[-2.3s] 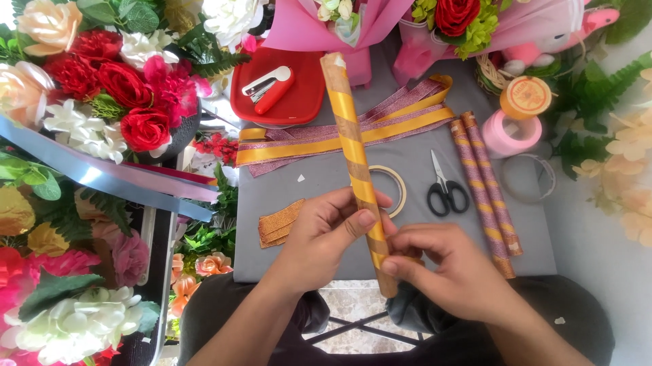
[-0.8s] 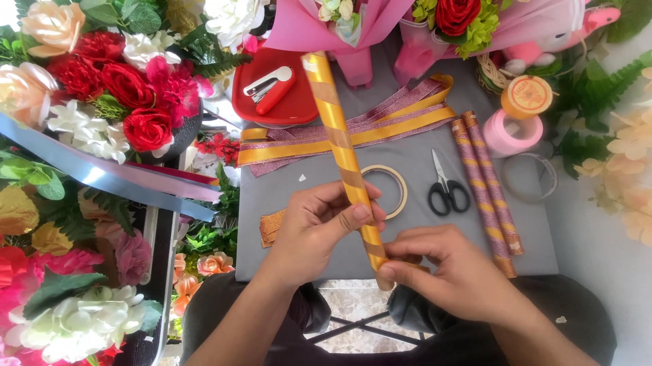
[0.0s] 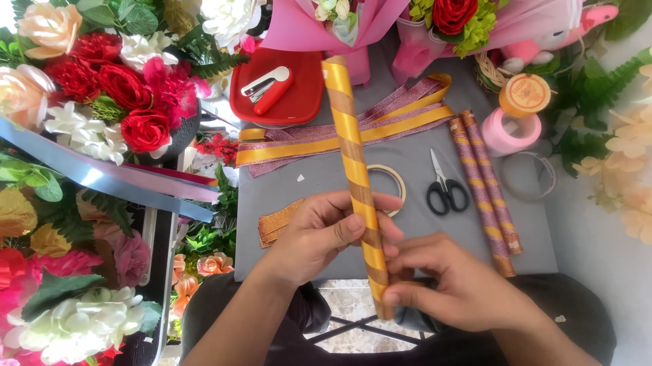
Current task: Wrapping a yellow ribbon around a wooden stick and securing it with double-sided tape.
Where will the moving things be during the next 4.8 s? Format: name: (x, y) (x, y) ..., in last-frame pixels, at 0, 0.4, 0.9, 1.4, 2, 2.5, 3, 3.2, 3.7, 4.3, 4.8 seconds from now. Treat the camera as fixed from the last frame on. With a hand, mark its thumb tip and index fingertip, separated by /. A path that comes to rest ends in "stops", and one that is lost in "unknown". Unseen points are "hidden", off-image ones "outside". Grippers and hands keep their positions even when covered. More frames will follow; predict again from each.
wooden stick wrapped in yellow ribbon: (360, 188) (344, 169) (355, 172) (351, 170) (358, 164) (353, 170) (343, 166) (341, 164) (332, 165) (299, 181) (285, 240)
left hand: (363, 219)/(395, 203) (370, 211)/(379, 207) (370, 216)/(391, 205) (367, 209)/(379, 208) (380, 217)/(378, 204) (373, 212)/(383, 211) (365, 210)/(377, 208) (366, 212)/(376, 207) (358, 222)/(377, 211) (393, 262)/(381, 237) (385, 258)/(354, 255)
right hand: (380, 294)/(385, 299) (376, 269)/(386, 277) (378, 282)/(384, 290) (377, 279)/(386, 286) (377, 271)/(386, 283) (386, 279)/(389, 279) (395, 271)/(384, 264) (397, 267)/(384, 261) (400, 274)/(394, 265) (394, 240)/(390, 241) (385, 250)/(381, 255)

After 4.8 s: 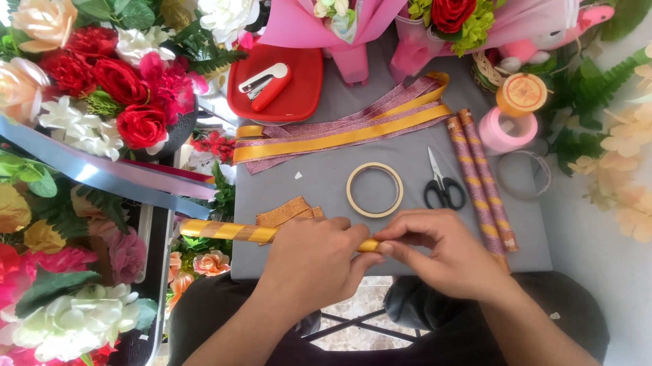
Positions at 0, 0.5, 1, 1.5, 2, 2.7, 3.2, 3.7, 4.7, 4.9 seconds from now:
wooden stick wrapped in yellow ribbon: (280, 236) (271, 227) (288, 225) (314, 244) (310, 246) (312, 248) (312, 248) (313, 249) (309, 252) (308, 252)
cream double-sided tape roll: (374, 190) (374, 190) (372, 188) (369, 198) (369, 197) (374, 200) (374, 201) (375, 203) (369, 206) (369, 207)
left hand: (380, 254)/(349, 251) (362, 229)/(345, 225) (372, 244)/(357, 234) (392, 272)/(370, 256) (397, 268)/(369, 256) (400, 273)/(371, 260) (400, 273)/(373, 259) (402, 275)/(372, 262) (397, 276)/(369, 263) (397, 276)/(368, 264)
right hand: (380, 246)/(376, 251) (427, 185)/(420, 176) (380, 212)/(383, 209) (429, 198)/(421, 186) (409, 204)/(405, 191) (412, 206)/(413, 207) (424, 197)/(416, 202) (413, 204)/(414, 203) (419, 199)/(414, 201) (407, 210)/(408, 210)

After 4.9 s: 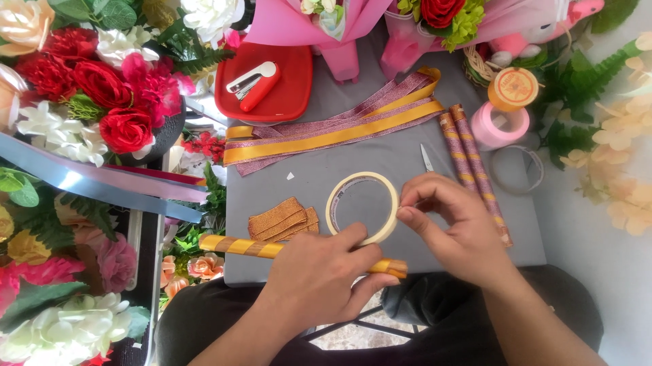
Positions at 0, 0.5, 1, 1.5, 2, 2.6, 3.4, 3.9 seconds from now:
wooden stick wrapped in yellow ribbon: (303, 255) (303, 262) (298, 261) (301, 265) (300, 272) (306, 281) (281, 269) (281, 271)
cream double-sided tape roll: (363, 209) (359, 215) (352, 214) (353, 217) (352, 217) (355, 218) (321, 202) (321, 203)
left hand: (393, 277)/(364, 265) (395, 279)/(368, 270) (391, 273)/(364, 264) (393, 276)/(366, 269) (399, 277)/(369, 268) (407, 279)/(380, 264) (374, 244)/(354, 246) (374, 245)/(354, 245)
right hand: (401, 210)/(403, 210) (398, 209)/(404, 218) (392, 209)/(388, 208) (393, 212)/(393, 215) (394, 210)/(393, 214) (412, 181)/(404, 184) (391, 242)/(383, 236) (387, 240)/(381, 231)

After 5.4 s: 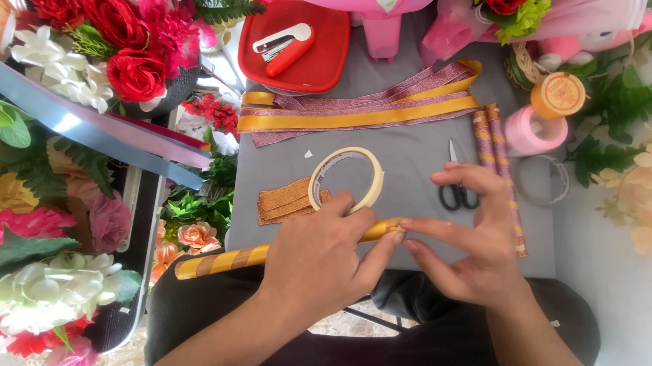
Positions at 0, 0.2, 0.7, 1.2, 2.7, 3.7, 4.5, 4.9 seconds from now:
cream double-sided tape roll: (346, 182) (344, 183) (349, 186) (351, 186) (356, 185) (361, 192) (366, 190) (367, 186)
left hand: (397, 236)/(366, 237) (395, 237)/(367, 237) (398, 246)/(372, 237) (400, 245)/(366, 244) (407, 248)/(375, 237) (406, 254)/(375, 242) stops
right hand: (411, 236)/(402, 222) (409, 241)/(413, 205) (406, 237)/(398, 223) (405, 232)/(398, 230) (410, 230)/(392, 227) (413, 233)/(393, 237) (412, 235)/(395, 238) (418, 227)/(403, 232)

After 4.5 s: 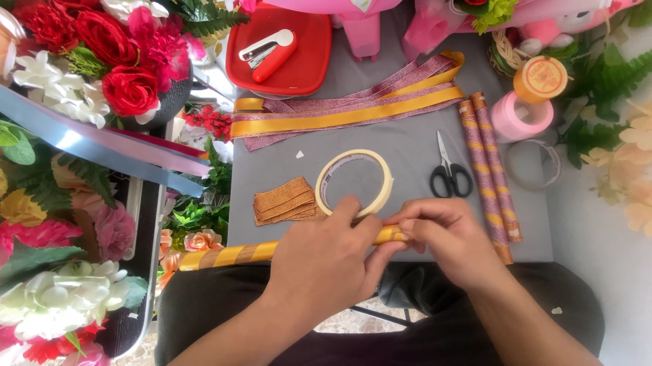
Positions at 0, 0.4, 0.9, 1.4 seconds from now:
wooden stick wrapped in yellow ribbon: (296, 249) (291, 236) (296, 225) (370, 246)
cream double-sided tape roll: (354, 184) (354, 180) (390, 172) (385, 181)
left hand: (399, 243)/(368, 233) (395, 245)/(365, 233) (397, 237)/(374, 218) (422, 297)/(421, 296)
right hand: (403, 225)/(387, 229) (405, 216)/(393, 222) (404, 205)/(400, 196) (389, 219)/(372, 216)

